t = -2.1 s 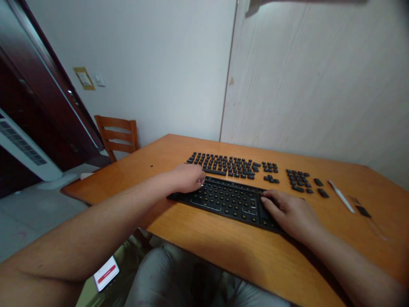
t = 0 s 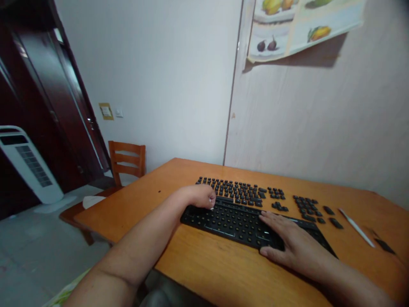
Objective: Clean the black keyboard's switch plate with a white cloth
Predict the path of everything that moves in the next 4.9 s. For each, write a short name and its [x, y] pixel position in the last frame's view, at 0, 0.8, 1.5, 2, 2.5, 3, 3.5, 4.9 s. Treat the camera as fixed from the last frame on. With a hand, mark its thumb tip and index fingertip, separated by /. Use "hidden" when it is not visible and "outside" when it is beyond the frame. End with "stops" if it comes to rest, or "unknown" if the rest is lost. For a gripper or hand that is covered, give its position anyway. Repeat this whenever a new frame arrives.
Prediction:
white cloth: [212, 203] [210, 205] [208, 207] [201, 203] [198, 202] [194, 200] stops
left hand: [210, 208]/[210, 210] [211, 207]/[210, 210] [207, 205]/[206, 208] [200, 203]/[199, 207] [197, 203]/[195, 207] [195, 202]/[193, 205] stops
right hand: [267, 251]/[262, 218] [247, 245]/[250, 214] [248, 246]/[250, 217] [249, 247]/[250, 217] stops

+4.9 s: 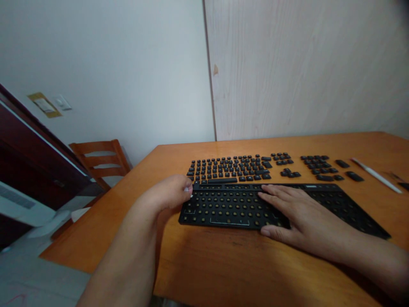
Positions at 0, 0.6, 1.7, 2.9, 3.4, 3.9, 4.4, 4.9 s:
white cloth: [188, 192] [194, 191] [198, 191] [258, 191] [258, 196] [255, 197] [256, 199] [253, 195]
left hand: [188, 197]/[189, 200] [195, 196]/[195, 200] [215, 185]/[213, 185] [278, 196]/[271, 197] [273, 201]/[266, 206] [274, 203]/[264, 204] [270, 202]/[270, 205] [269, 199]/[262, 199]
right hand: [268, 230]/[259, 196] [267, 229]/[260, 195] [266, 230]/[259, 195] [283, 192]/[286, 209] [282, 190]/[281, 203] [279, 203]/[272, 208] [276, 199]/[277, 210] [278, 201]/[271, 206]

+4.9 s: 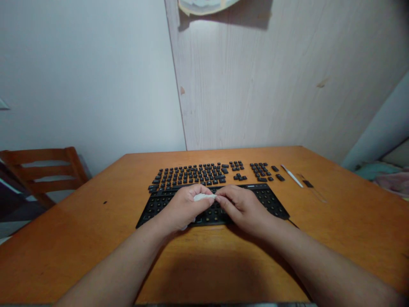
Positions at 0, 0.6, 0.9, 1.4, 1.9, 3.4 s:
white cloth: [203, 197] [203, 194] [212, 194] [219, 195] [220, 197] [216, 199]
left hand: [214, 198]/[211, 199] [209, 196]/[208, 197] [217, 197]/[217, 197] [219, 197]/[222, 198] [218, 200]/[222, 203] [214, 203]/[219, 205]
right hand: [219, 200]/[216, 204] [234, 183]/[237, 191] [237, 189]/[237, 191] [236, 192]/[235, 192] [235, 192]/[235, 191] [227, 199]/[237, 195]

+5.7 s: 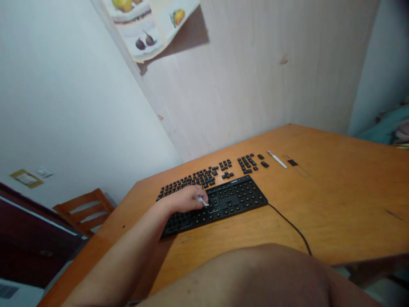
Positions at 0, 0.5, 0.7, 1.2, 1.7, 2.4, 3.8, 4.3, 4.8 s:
white cloth: [201, 200] [202, 201] [203, 202] [204, 204] [204, 203] [204, 202] [203, 210] [198, 208] [192, 207]
left hand: [203, 207]/[206, 207] [203, 207]/[207, 207] [203, 207]/[207, 207] [203, 208]/[209, 207] [203, 208]/[208, 208] [204, 206]/[208, 207] [201, 209]/[202, 210] [196, 209]/[200, 210] [193, 211]/[196, 211]

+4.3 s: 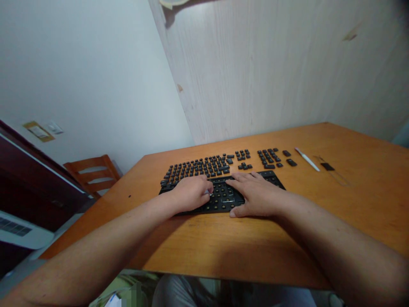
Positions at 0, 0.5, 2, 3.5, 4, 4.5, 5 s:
white cloth: [208, 194] [202, 191] [197, 194] [188, 195] [188, 196] [186, 193] [189, 197]
left hand: [207, 194]/[209, 195] [203, 195]/[205, 195] [196, 197]/[198, 197] [187, 198]/[190, 198] [186, 198]/[190, 197] [186, 198]/[187, 199] [186, 199]/[186, 200]

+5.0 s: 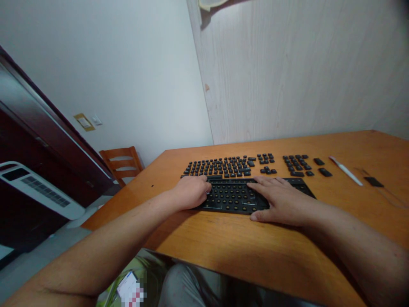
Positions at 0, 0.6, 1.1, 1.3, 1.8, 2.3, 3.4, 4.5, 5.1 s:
white cloth: [208, 194] [200, 190] [199, 194] [197, 193] [193, 190] [192, 191] [182, 190] [174, 189] [203, 187]
left hand: [205, 195]/[205, 196] [199, 193]/[201, 195] [197, 194]/[198, 195] [197, 195]/[197, 195] [193, 193]/[194, 195] [191, 193]/[193, 194] [181, 192]/[183, 193] [185, 175]/[185, 176] [212, 190]/[210, 190]

